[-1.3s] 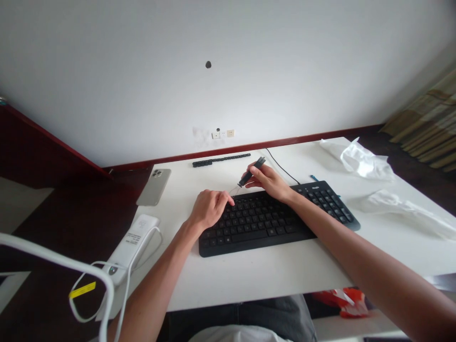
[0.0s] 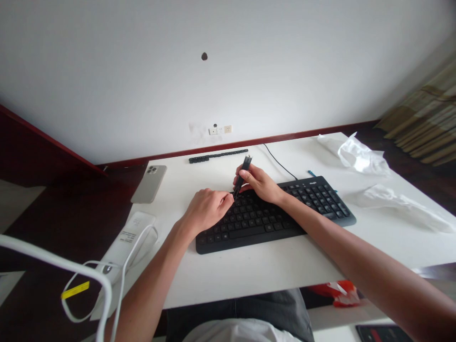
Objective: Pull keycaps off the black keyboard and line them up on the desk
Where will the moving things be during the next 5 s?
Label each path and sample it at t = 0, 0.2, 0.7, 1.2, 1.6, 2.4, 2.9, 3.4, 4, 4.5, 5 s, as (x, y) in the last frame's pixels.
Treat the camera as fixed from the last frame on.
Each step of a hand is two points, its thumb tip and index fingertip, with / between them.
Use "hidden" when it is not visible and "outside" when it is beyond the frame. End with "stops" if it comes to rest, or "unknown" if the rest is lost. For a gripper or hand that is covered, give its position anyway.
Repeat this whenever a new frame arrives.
black keycap puller: (243, 175) (241, 173) (235, 178) (232, 182) (236, 209) (240, 213) (245, 227) (251, 235) (256, 194) (253, 193) (186, 159)
left hand: (230, 197)/(232, 207) (230, 200)/(231, 207) (222, 201)/(227, 206) (228, 207)/(225, 207) (226, 208)/(220, 211) (226, 214)/(239, 196) (237, 207)/(244, 190) (242, 212)/(254, 195) (246, 211)/(247, 193) (237, 194)/(241, 193) (187, 166)/(194, 177)
right hand: (239, 170)/(238, 175) (236, 175)/(236, 179) (229, 188)/(234, 198) (227, 194)/(228, 201) (226, 216)/(231, 213) (220, 211)/(238, 218) (223, 217)/(241, 225) (225, 223)/(241, 232) (238, 183)/(250, 198) (230, 189)/(223, 182) (230, 207)/(226, 203)

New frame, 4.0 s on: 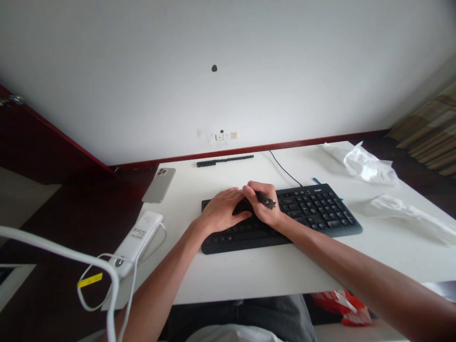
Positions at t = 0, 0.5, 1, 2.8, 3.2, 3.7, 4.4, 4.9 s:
black keycap puller: (261, 198) (258, 197) (195, 162) stops
left hand: (251, 214)/(253, 197) (243, 197)/(247, 196) (197, 169)/(202, 179) (191, 167)/(199, 179) stops
right hand: (244, 186)/(256, 201) (237, 192)/(230, 185) (236, 209)/(232, 206) (225, 168)/(222, 169) (222, 165)/(219, 164) (223, 166)/(222, 170) (222, 166)/(223, 172) (222, 164)/(220, 168)

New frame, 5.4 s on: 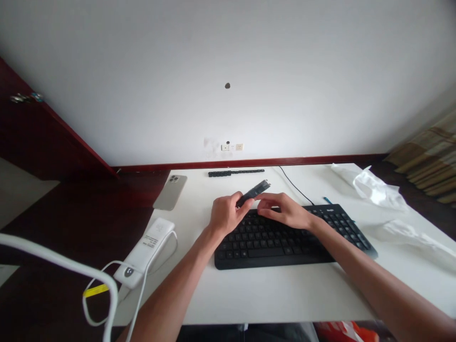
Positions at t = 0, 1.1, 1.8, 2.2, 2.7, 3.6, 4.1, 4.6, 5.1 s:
black keycap puller: (252, 193) (280, 187) (273, 191) (272, 191) (271, 191) (279, 185) (273, 189) stops
left hand: (252, 201)/(241, 208) (259, 211)/(253, 220) (261, 214)/(256, 222) (261, 216)/(253, 228) (258, 216)/(260, 221) (268, 232)/(263, 213) (291, 270)/(287, 230) stops
right hand: (259, 211)/(252, 206) (276, 186)/(273, 189) (269, 191)/(268, 194) (269, 192)/(268, 195) (269, 193)/(265, 195) (276, 183)/(272, 188) (271, 190)/(265, 193) (268, 192)/(264, 195) (269, 193)/(264, 197)

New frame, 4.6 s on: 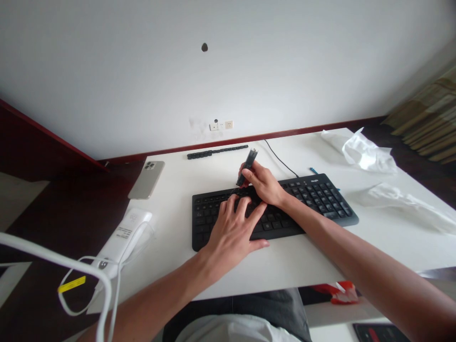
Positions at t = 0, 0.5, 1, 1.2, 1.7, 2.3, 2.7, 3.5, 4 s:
black keycap puller: (247, 168) (247, 168) (246, 168) (248, 167) (244, 168) (239, 176) (244, 193) (245, 213) (251, 221)
left hand: (266, 242)/(265, 205) (267, 242)/(267, 206) (267, 243)/(266, 207) (267, 243)/(266, 206) (245, 209)/(241, 193) (224, 200)/(232, 200) (227, 200)/(228, 205) (238, 204)/(251, 189) (237, 204)/(255, 194)
right hand: (243, 169)/(242, 172) (243, 170)/(242, 174) (243, 169)/(241, 173) (244, 168)/(242, 172) (241, 173)/(239, 177) (235, 184)/(235, 191) (232, 200)/(235, 200) (224, 208)/(243, 217) (229, 209)/(248, 220)

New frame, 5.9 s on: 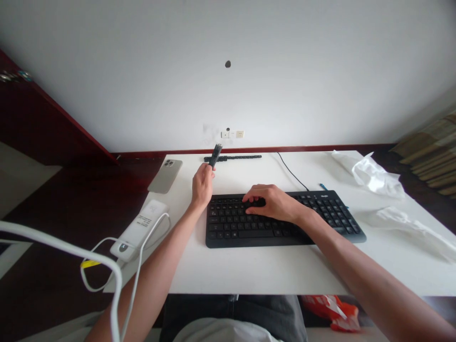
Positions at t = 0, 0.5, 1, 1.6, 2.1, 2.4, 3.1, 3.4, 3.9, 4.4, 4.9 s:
black keycap: hidden (257, 183) (261, 183) (256, 181) (240, 168) (236, 168) (236, 168) (236, 169) (231, 163) stops
right hand: (247, 210)/(244, 204) (260, 187)/(256, 183) (266, 184)/(261, 181) (261, 184)/(257, 184) (236, 173)/(237, 173) (237, 173)/(240, 169) (239, 171)/(235, 168) (239, 170)/(237, 170) (238, 170)/(231, 164) stops

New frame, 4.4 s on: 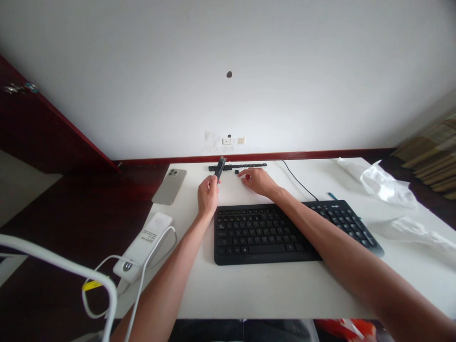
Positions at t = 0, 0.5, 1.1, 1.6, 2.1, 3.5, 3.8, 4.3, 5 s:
black keycap puller: (219, 170) (220, 170) (220, 170) (220, 170) (220, 170) (293, 182) (289, 187) (285, 188) (278, 190)
left hand: (215, 177)/(220, 185) (215, 177)/(221, 185) (216, 177)/(220, 185) (215, 177)/(221, 185) (215, 177)/(221, 185) (268, 219)/(265, 214) (267, 220)/(266, 216) (261, 219)/(266, 219) (260, 218)/(262, 216)
right hand: (246, 179)/(239, 176) (247, 178)/(240, 175) (245, 177)/(238, 171) (244, 177)/(238, 172) (244, 177)/(238, 171) (293, 181)/(288, 180) (289, 184)/(284, 185) (282, 188)/(279, 189) (272, 204)/(267, 203)

